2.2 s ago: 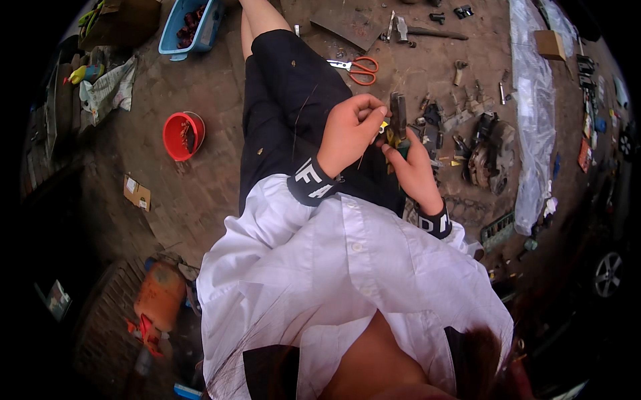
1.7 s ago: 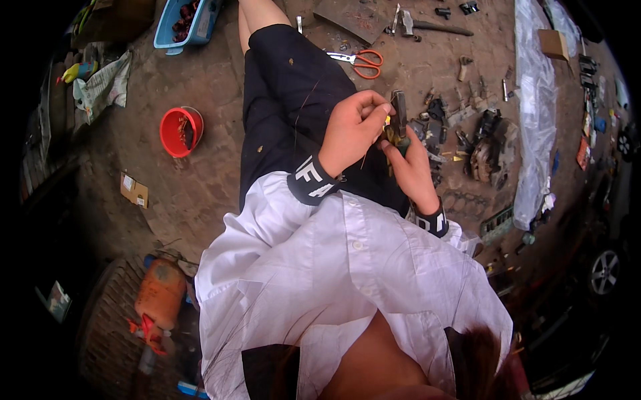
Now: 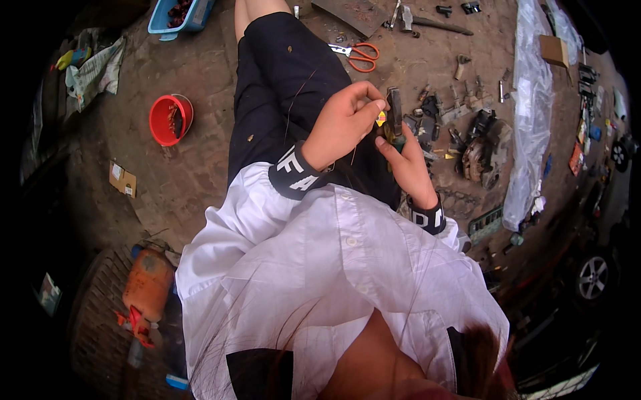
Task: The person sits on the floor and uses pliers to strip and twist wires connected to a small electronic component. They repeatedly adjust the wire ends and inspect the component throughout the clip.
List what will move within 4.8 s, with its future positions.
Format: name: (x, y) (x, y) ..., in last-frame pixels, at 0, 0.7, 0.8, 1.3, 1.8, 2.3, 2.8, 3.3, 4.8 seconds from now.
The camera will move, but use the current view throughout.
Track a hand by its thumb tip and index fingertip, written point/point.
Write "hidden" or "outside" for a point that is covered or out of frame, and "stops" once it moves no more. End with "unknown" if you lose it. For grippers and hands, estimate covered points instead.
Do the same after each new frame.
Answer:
green and yellow pliers: (394, 124) (394, 130) (395, 127) (417, 116) (457, 99) (452, 92) (417, 104) (408, 109) (415, 111)
thin copper wire: (379, 116) (378, 130) (377, 128) (383, 128) (376, 129) (356, 124) (400, 107) (393, 102) (391, 112)
left hand: (383, 102)/(385, 107) (376, 126)/(372, 126) (375, 125)/(371, 123) (374, 133)/(374, 136) (355, 145)/(357, 148) (334, 131)/(333, 126) (398, 95)/(401, 96) (393, 92)/(397, 96) (386, 110)/(391, 122)
right hand: (379, 139)/(382, 126) (381, 138)/(379, 135) (382, 135)/(379, 134) (408, 112)/(404, 113) (454, 87)/(452, 87) (440, 83)/(438, 82) (393, 110)/(397, 97) (382, 121)/(387, 100) (393, 119)/(398, 102)

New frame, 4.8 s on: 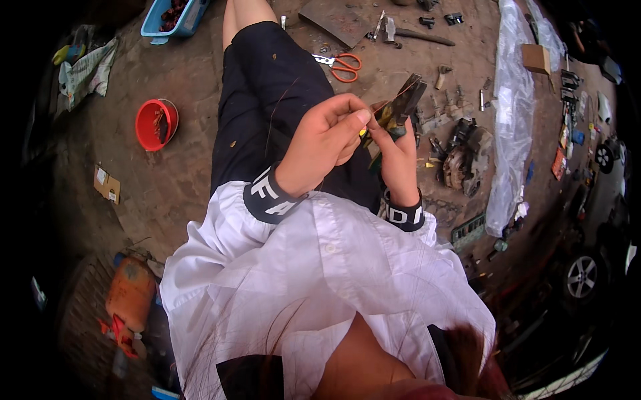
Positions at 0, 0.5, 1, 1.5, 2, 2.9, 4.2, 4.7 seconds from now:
green and yellow pliers: (395, 115) (406, 116) (395, 106) (448, 107) (444, 103) (437, 105) (433, 116) (433, 118)
thin copper wire: (371, 116) (379, 122) (376, 115) (350, 121) (352, 125) (345, 125) (370, 111) (370, 110)
left hand: (365, 112)/(370, 125) (374, 126)/(377, 133) (370, 124)/(367, 124) (339, 120)/(340, 136) (344, 124)/(344, 142) (337, 122)/(338, 139) (366, 110)/(368, 118) (365, 110)/(367, 127)
right hand: (372, 124)/(378, 107) (382, 121)/(382, 113) (379, 110)/(378, 108) (427, 97)/(432, 89) (414, 92)/(427, 82) (404, 98)/(418, 91) (388, 112)/(404, 103) (388, 110)/(406, 101)

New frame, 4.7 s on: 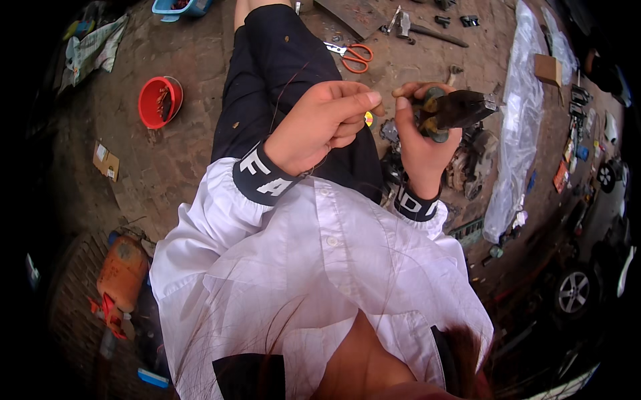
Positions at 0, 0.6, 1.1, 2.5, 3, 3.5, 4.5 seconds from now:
green and yellow pliers: (444, 111) (398, 114) (392, 110) (394, 117) (396, 116) (439, 111) (435, 115)
thin copper wire: (381, 97) (371, 77) (378, 82) (382, 94) (384, 101) (378, 101) (387, 110)
left hand: (375, 96)/(376, 115) (366, 74)/(375, 88) (370, 78)/(377, 94) (376, 91)/(382, 108) (381, 99)/(382, 116) (374, 99)/(375, 118) (377, 108)/(385, 112)
right hand: (398, 100)/(418, 92) (375, 121)/(380, 100) (365, 121)/(375, 108) (368, 127)/(377, 114) (377, 117)/(377, 114) (410, 102)/(419, 98) (396, 113)/(409, 102)

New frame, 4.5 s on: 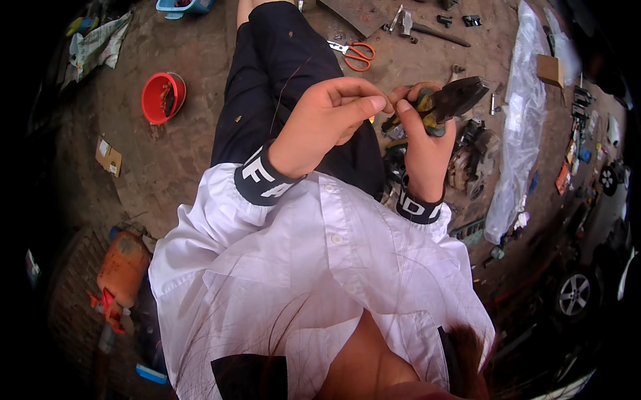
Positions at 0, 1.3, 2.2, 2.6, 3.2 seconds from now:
green and yellow pliers: (436, 108) (418, 157) (375, 114) (376, 120) (419, 117)
thin copper wire: (388, 102) (414, 150) (349, 102) (350, 112) (342, 99)
left hand: (378, 99)/(386, 104) (406, 155)/(407, 151) (350, 104)/(355, 102) (352, 113)/(362, 111) (333, 94)/(337, 112)
right hand: (397, 106)/(410, 95) (383, 163)/(390, 143) (371, 125)/(386, 97) (371, 130)/(389, 108) (395, 123)/(407, 108)

